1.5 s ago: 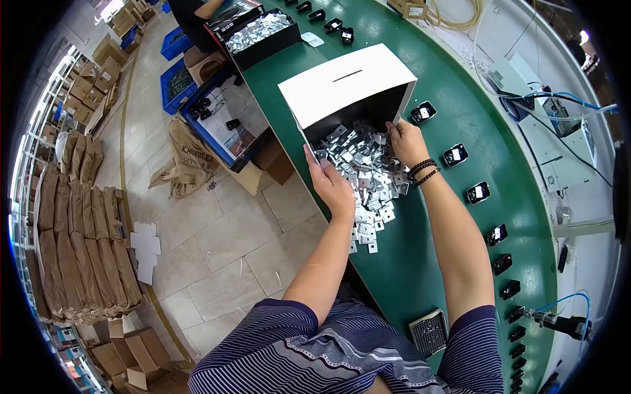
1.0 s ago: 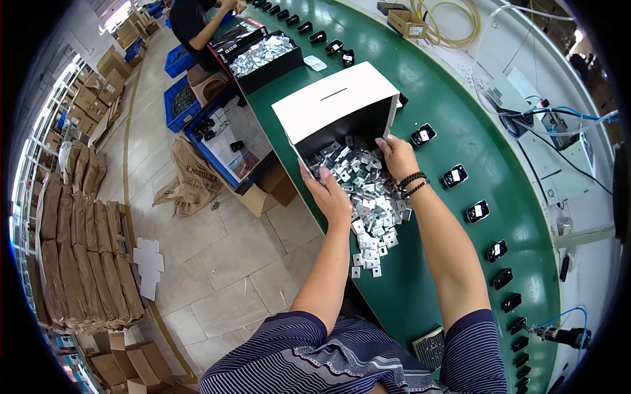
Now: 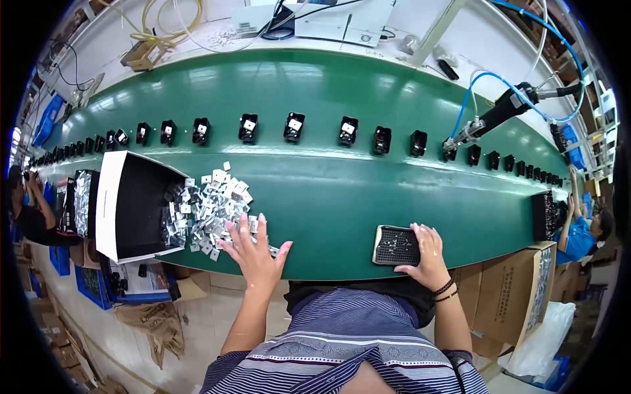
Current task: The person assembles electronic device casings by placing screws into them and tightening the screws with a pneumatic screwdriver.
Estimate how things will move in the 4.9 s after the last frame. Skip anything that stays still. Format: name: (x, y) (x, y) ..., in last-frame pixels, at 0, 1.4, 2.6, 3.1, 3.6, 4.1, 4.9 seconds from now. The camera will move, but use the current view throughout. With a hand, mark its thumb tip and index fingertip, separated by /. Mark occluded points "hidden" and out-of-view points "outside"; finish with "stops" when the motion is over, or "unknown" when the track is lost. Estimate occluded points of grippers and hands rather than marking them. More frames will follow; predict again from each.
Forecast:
black perforated screw tray: (397, 246) (412, 228) stops
black pneumatic screwdriver: (503, 110) (509, 149) (506, 140) (506, 131) (510, 139) (516, 166) (524, 171)
small black device casing: (382, 140) (396, 203) (402, 199) (401, 192) (405, 199) (415, 198) (415, 198)
left hand: (291, 243)/(261, 217) (399, 218)/(400, 175) (407, 221)/(405, 169) (405, 215)/(403, 163) (408, 221)/(403, 165) (347, 174)/(348, 156) outside
right hand: (397, 270)/(417, 226) (486, 143)/(483, 135) (483, 134)/(481, 133) (492, 125)/(490, 123) (495, 133)/(493, 129) (499, 153)/(503, 152) (499, 161)/(503, 163)

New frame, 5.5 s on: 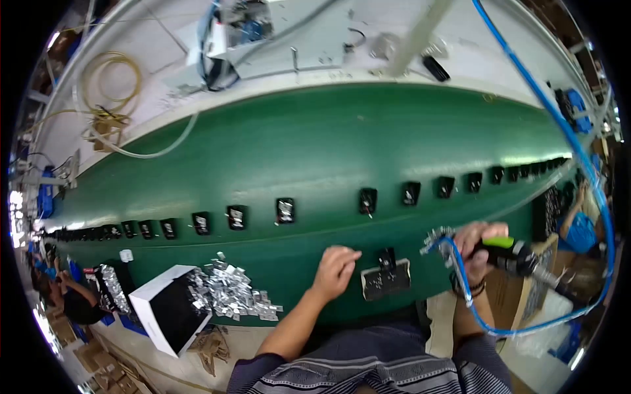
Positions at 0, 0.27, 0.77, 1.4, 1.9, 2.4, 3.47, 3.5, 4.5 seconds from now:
black pneumatic screwdriver: (498, 253) (504, 245) (480, 264) (486, 269) (461, 260) (488, 280) (499, 271) stops
small black device casing: (386, 259) (386, 259) (386, 254) (386, 254) (386, 257) (396, 274) stops
left hand: (351, 266)/(356, 256) (363, 259)/(364, 240) (384, 263)/(378, 228) (387, 260)/(383, 234) (388, 261)/(384, 235) (390, 273)/(393, 248) (377, 282)/(375, 250) (369, 280)/(367, 249) (388, 268)/(391, 256)
right hand: (480, 258)/(486, 234) (488, 238)/(490, 222) (458, 276)/(459, 261) (457, 274)/(456, 261) (430, 265)/(431, 254) (455, 282)/(448, 281) (466, 285)/(463, 272) (468, 279)/(466, 267) (477, 271)/(473, 258)

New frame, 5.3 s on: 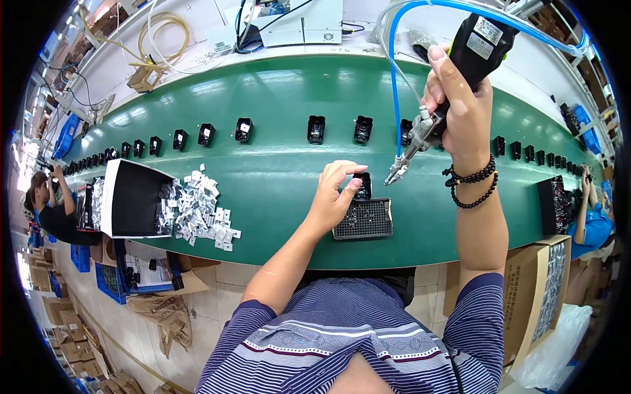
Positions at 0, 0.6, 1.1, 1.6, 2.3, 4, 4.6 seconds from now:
black pneumatic screwdriver: (466, 69) (453, 75) (454, 78) (466, 99) (464, 96) (417, 118) (409, 125)
left hand: (360, 183)/(365, 169) (382, 190)/(391, 184) (379, 198)/(383, 203) (367, 222)/(368, 212) (360, 200)/(366, 167) (368, 213)/(363, 176) (367, 212)/(362, 176)
right hand: (436, 58)/(430, 56) (422, 67)/(416, 69) (420, 71)/(412, 66) (430, 95)/(428, 102) (431, 92)/(429, 96) (378, 120)/(379, 122) (372, 126)/(375, 125)

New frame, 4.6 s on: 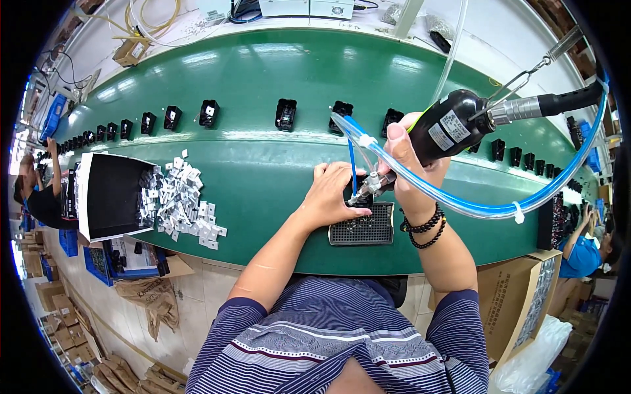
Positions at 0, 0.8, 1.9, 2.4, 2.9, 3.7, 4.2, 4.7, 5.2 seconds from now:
black pneumatic screwdriver: (437, 136) (451, 134) (452, 122) (441, 129) (434, 132) (499, 134) (500, 144) (500, 152) (494, 159)
left hand: (366, 212)/(364, 173) (364, 209)/(363, 174) (362, 206)/(361, 171) (363, 207)/(362, 172) (363, 207)/(362, 173) (370, 217)/(366, 199) (364, 220)/(356, 207) (372, 223)/(361, 214) (369, 223)/(366, 217)
right hand: (391, 130)/(394, 128) (408, 130)/(410, 129) (405, 124)/(409, 117) (400, 127)/(403, 126) (390, 132)/(395, 128) (447, 122)/(445, 111) (448, 139)/(443, 130) (444, 151)/(443, 136) (442, 157)/(439, 141)

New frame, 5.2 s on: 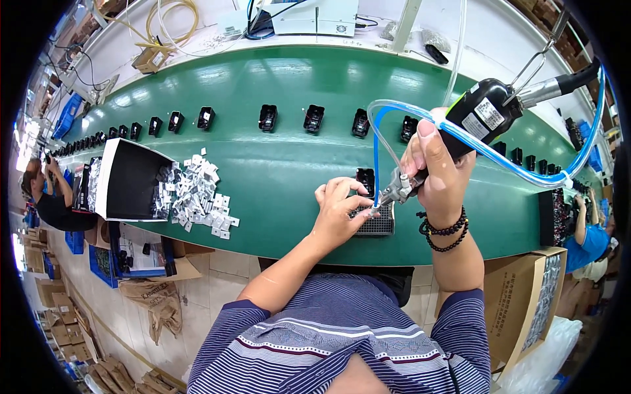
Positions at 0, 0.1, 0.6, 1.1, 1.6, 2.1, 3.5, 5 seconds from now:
black pneumatic screwdriver: (465, 126) (466, 127) (476, 133) (482, 156) (479, 156) (475, 108) (446, 106) (464, 139)
small black device casing: (365, 180) (365, 180) (362, 182) (229, 120) (225, 117) (219, 114) stops
small black device casing: (267, 118) (267, 118) (267, 118) (267, 118) (267, 118) (360, 180) (365, 185) (256, 118)
left hand: (372, 214)/(369, 208) (371, 215)/(368, 208) (367, 204)/(366, 159) (244, 137)/(240, 109) (257, 138)/(259, 105) (366, 200)/(363, 162) (374, 210)/(367, 175) (264, 137)/(260, 108)
right hand: (422, 128)/(419, 118) (422, 129)/(420, 120) (440, 133)/(438, 123) (456, 150)/(458, 142) (449, 152)/(453, 139) (438, 106)/(440, 97) (408, 102)/(407, 99) (435, 133)/(437, 127)

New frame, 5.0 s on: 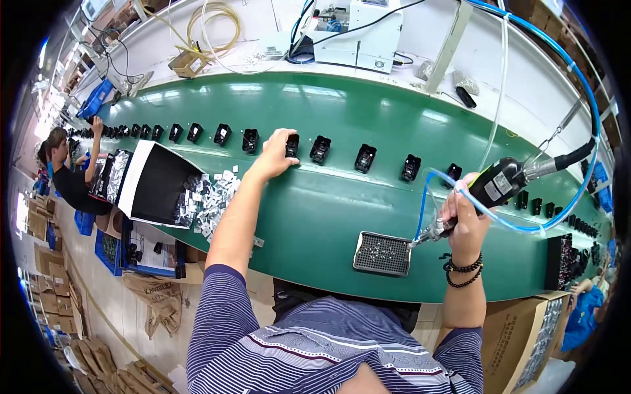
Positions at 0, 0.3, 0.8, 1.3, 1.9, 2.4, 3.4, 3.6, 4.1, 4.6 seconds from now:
black pneumatic screwdriver: (485, 193) (491, 197) (481, 170) (453, 182) (483, 168) (458, 185) (488, 199) (486, 200) (458, 180) (452, 187)
small black device casing: (320, 150) (320, 150) (390, 217) (391, 221) (392, 220) (392, 221) hidden hidden (329, 144) (329, 144)
small black device casing: (365, 158) (365, 158) (365, 158) (365, 158) (365, 158) (365, 158) (365, 158) (361, 158) (396, 223) (394, 224)
left hand: (295, 162)/(293, 134) (307, 161)/(315, 131) (382, 239)/(389, 205) (388, 249)/(394, 206) (384, 247)/(391, 206) (385, 246)/(392, 208) (331, 162)/(338, 134) (346, 169)/(354, 140) (392, 249)/(398, 216) (391, 249)/(397, 218)
right hand: (459, 186)/(462, 179) (463, 193)/(468, 186) (440, 169)/(445, 161) (420, 177)/(424, 173) (436, 168)/(441, 164) (425, 183)/(430, 179) (462, 195)/(465, 189) (458, 194)/(460, 188) (427, 176)/(431, 170) (418, 183)/(423, 179)

